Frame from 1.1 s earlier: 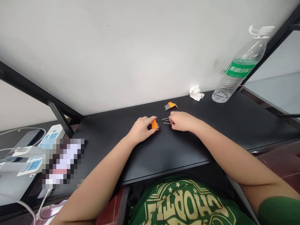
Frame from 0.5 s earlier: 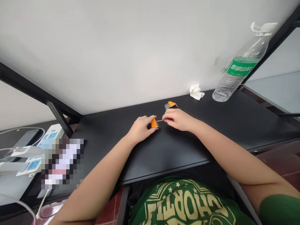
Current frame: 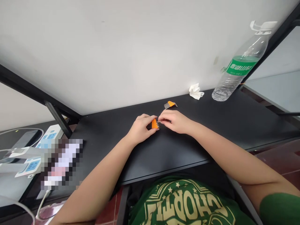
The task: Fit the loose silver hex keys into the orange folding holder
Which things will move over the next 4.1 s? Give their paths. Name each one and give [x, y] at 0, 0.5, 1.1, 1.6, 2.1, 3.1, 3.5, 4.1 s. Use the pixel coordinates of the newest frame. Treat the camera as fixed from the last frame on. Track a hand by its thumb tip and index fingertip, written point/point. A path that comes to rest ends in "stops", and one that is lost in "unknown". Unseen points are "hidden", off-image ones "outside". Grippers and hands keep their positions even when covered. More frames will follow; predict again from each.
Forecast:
silver hex key: hidden [167, 120] [167, 121] [161, 119] [160, 120] [160, 122] hidden hidden
right hand: [163, 122]/[160, 125] [171, 120]/[172, 121] [175, 121]/[175, 123] [169, 120]/[168, 122] [167, 118]/[164, 124] [159, 122]/[162, 127] [163, 118]/[166, 124] [170, 117]/[169, 119]

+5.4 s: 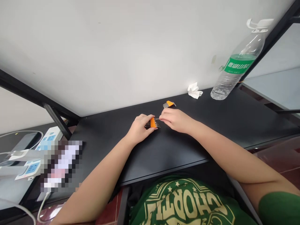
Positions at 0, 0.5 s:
right hand: [162, 119]/[160, 123] [157, 124]/[163, 120]

